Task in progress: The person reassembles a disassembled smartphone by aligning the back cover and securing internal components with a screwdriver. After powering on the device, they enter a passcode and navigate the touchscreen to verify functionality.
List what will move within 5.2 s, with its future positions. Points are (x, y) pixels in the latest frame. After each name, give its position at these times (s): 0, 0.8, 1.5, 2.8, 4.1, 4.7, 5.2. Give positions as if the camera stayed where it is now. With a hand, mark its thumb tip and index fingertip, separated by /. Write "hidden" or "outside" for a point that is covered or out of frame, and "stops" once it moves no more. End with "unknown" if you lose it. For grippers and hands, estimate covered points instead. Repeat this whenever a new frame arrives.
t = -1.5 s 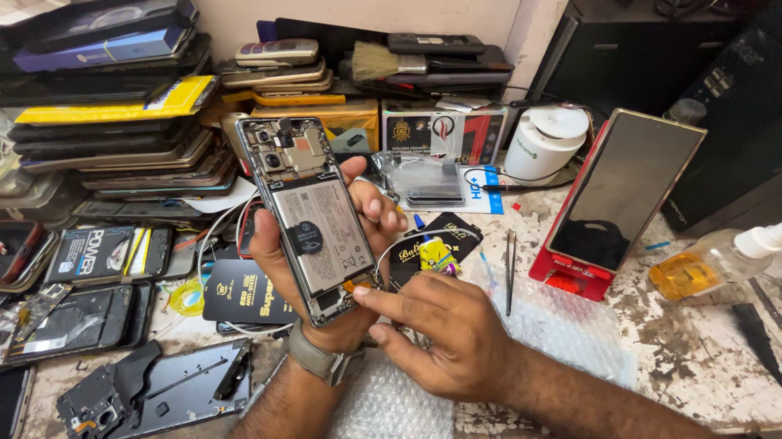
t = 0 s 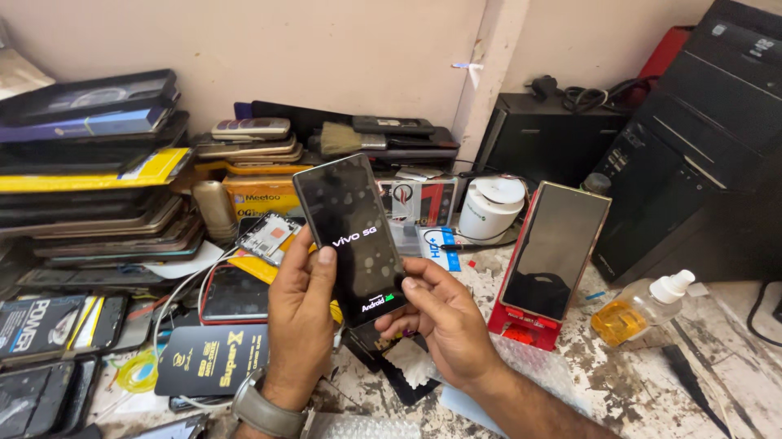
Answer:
right hand: (411, 281)/(389, 268) (411, 286)/(386, 279) stops

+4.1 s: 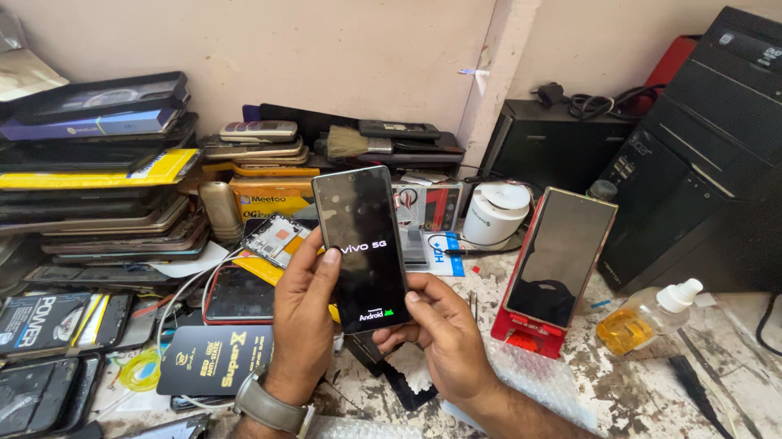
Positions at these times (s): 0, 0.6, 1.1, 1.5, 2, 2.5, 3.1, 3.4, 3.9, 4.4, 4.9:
Vivo smartphone: (362, 249) (361, 249) (363, 253) (361, 254) (347, 267) (339, 277) (337, 277) (338, 276) (346, 271) stops
left hand: (333, 254)/(343, 221) (331, 254)/(341, 222) (335, 257)/(345, 225) (332, 259)/(342, 228) (325, 248)/(328, 261) (295, 249)/(313, 277) (292, 247)/(316, 270) (285, 249)/(320, 252) (297, 252)/(323, 274) (298, 253)/(324, 268) (300, 252)/(326, 266)
right hand: (414, 293)/(388, 286) (413, 296)/(388, 286) (415, 295)/(391, 288) (413, 295)/(390, 288) (403, 304)/(380, 299) (396, 313)/(373, 306) (396, 312)/(371, 307) (396, 311)/(373, 305) stops

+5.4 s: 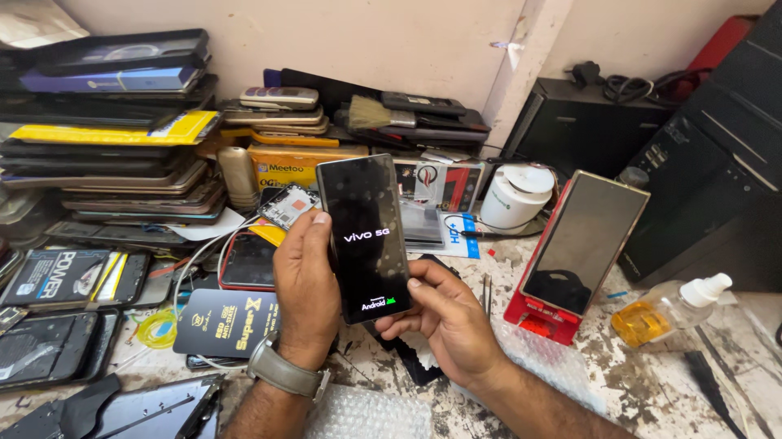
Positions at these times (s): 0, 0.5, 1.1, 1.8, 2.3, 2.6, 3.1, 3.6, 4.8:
Vivo smartphone: (364, 238) (362, 237) (360, 240) (351, 242) (351, 240) (348, 237) (354, 245) (335, 228) (348, 232)
black-framed eyeglasses: hidden hidden hidden hidden hidden hidden hidden (667, 377) (457, 227)
left hand: (320, 215)/(346, 231) (319, 216)/(348, 222) (317, 219)/(342, 224) (306, 223)/(333, 224) (307, 225)/(334, 224) (303, 220)/(329, 225) (309, 220)/(335, 223) (291, 214)/(313, 222) (301, 217)/(326, 216)
right hand: (416, 282)/(395, 277) (416, 281)/(394, 277) (416, 284)/(393, 281) outside unknown

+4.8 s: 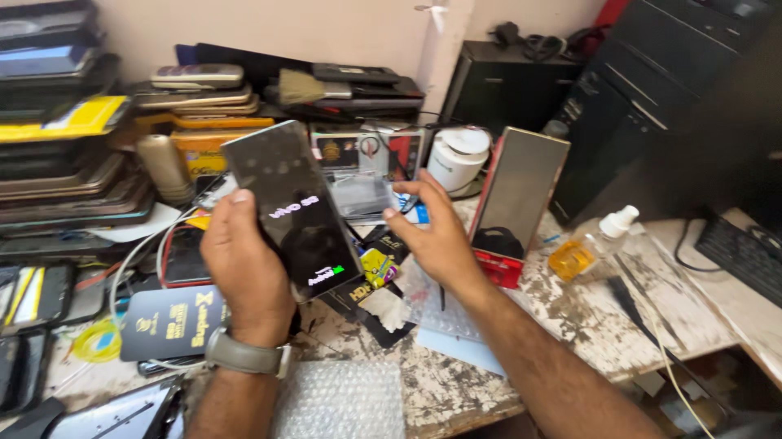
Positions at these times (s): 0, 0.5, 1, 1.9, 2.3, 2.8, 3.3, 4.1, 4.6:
Vivo smartphone: (293, 209) (309, 217) (316, 217) stops
left hand: (240, 198)/(267, 195) (259, 197)/(287, 203) (269, 195)/(293, 214) stops
right hand: (388, 215)/(398, 189) (360, 239)/(338, 237) (367, 245)/(346, 246) stops

